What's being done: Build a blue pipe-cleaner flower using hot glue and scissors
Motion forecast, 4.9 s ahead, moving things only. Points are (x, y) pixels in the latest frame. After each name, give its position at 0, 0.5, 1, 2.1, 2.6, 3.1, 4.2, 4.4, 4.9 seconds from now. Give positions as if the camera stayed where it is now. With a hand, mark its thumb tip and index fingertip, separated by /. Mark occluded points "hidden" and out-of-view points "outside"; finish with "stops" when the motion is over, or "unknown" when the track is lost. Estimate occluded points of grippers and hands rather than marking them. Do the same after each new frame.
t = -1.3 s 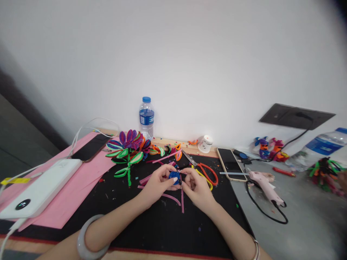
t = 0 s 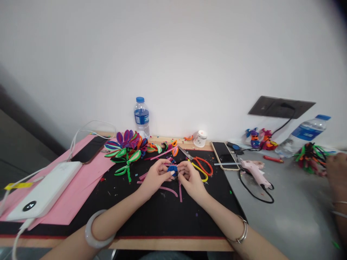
left hand: (175, 172)/(171, 164) (173, 171)/(172, 165) (173, 172)/(174, 167) (173, 173)/(174, 167) (174, 173)/(174, 168) (173, 173)/(174, 168) (168, 165)/(168, 161) stops

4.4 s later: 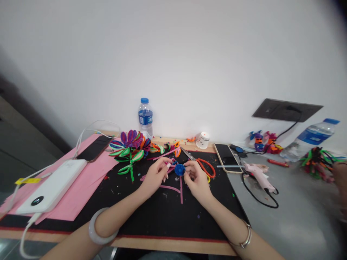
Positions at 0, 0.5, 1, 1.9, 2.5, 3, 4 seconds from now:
left hand: (170, 164)/(172, 164) (171, 164)/(173, 161) (172, 166)/(174, 162) (171, 165)/(165, 167) (166, 160)/(162, 158) (168, 161)/(167, 167) (170, 163)/(168, 167)

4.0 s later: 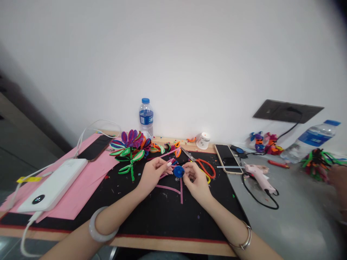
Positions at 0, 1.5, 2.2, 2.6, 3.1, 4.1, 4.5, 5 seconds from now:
left hand: (171, 163)/(169, 167) (163, 157)/(161, 166) (165, 158)/(163, 164) (171, 163)/(172, 167) (173, 166)/(170, 173) (167, 159)/(162, 168) (171, 165)/(169, 163) (164, 158)/(165, 161)

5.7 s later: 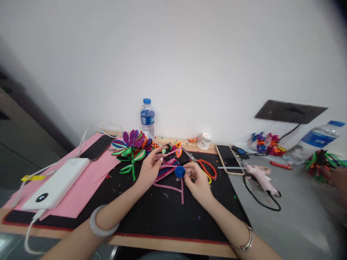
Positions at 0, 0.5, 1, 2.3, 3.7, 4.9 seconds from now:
blue pipe-cleaner coil: (179, 172) (179, 172) (179, 171) (180, 171) (179, 171) (174, 181)
left hand: (163, 158)/(164, 148) (167, 161)/(164, 149) (169, 163)/(164, 151) (165, 160)/(165, 154) (161, 171)/(168, 154) (165, 168)/(168, 157)
right hand: (186, 175)/(185, 169) (186, 174)/(184, 168) (186, 174)/(184, 168) (186, 174)/(184, 168) (185, 174)/(184, 169) (181, 183)/(177, 176)

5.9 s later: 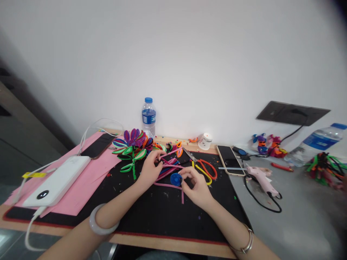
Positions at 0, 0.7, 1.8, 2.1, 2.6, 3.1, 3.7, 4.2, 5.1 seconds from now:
blue pipe-cleaner coil: (176, 179) (175, 181) (183, 170) stops
left hand: (160, 163)/(167, 155) (179, 183)/(185, 167) (162, 156)/(165, 154) (158, 155)/(165, 149) (160, 155)/(165, 153) (157, 158)/(162, 162) (165, 160)/(168, 151) (165, 159)/(171, 157) (164, 154)/(169, 150)
right hand: (184, 182)/(180, 175) (183, 183)/(179, 176) (188, 172)/(188, 166) stops

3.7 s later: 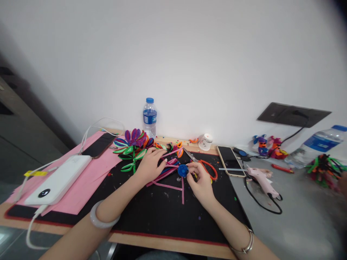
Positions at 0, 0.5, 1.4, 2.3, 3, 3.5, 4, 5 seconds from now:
blue pipe-cleaner coil: (183, 170) (182, 171) (182, 171) (179, 171) (175, 165) (175, 165) (175, 165) (178, 170)
pink hot glue gun: (263, 180) (263, 180) (263, 180) (263, 180) (262, 177) (262, 176) (269, 169) (206, 175)
left hand: (166, 160)/(169, 151) (166, 159)/(171, 157) (165, 155)/(170, 151) (179, 171)/(179, 165) (175, 165)/(174, 161) (175, 165)/(174, 160) (176, 164)/(174, 160) (177, 168)/(178, 164)

